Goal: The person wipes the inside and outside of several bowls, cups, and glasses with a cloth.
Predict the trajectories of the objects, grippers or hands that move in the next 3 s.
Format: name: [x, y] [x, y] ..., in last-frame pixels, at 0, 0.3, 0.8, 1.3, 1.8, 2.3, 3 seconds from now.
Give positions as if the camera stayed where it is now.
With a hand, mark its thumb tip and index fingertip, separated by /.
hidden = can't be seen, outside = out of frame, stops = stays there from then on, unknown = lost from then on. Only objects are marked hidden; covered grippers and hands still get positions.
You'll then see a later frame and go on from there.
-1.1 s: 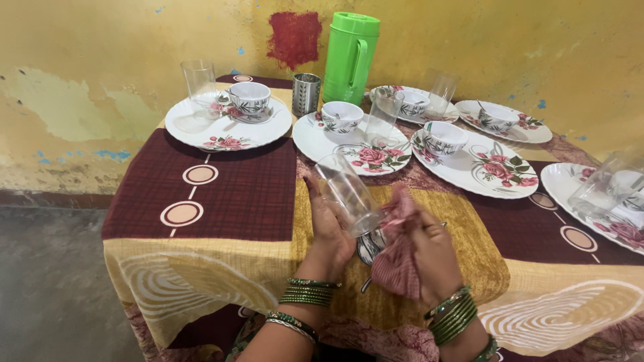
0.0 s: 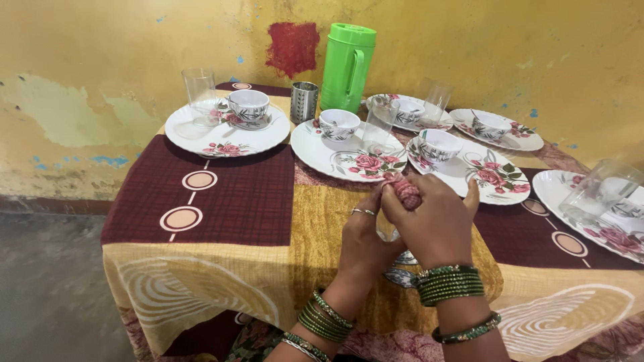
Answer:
clear drinking glass: [390, 216] [389, 213] [380, 211] [364, 221] [382, 223] [394, 218] [378, 218]
pink striped cloth: [404, 192] [412, 204] [404, 223] [364, 235] [376, 220] [385, 213] [376, 223]
left hand: [416, 229]/[385, 181] [418, 235]/[398, 184] [353, 189]/[330, 183] [347, 185]/[343, 189] [355, 194]/[359, 183] [350, 192]/[355, 179] [353, 192]/[361, 182]
right hand: [387, 192]/[405, 182] [400, 214]/[405, 191] [428, 220]/[419, 213] [376, 286]/[366, 237] [371, 270]/[376, 196] [383, 242]/[390, 201] [367, 259]/[372, 213]

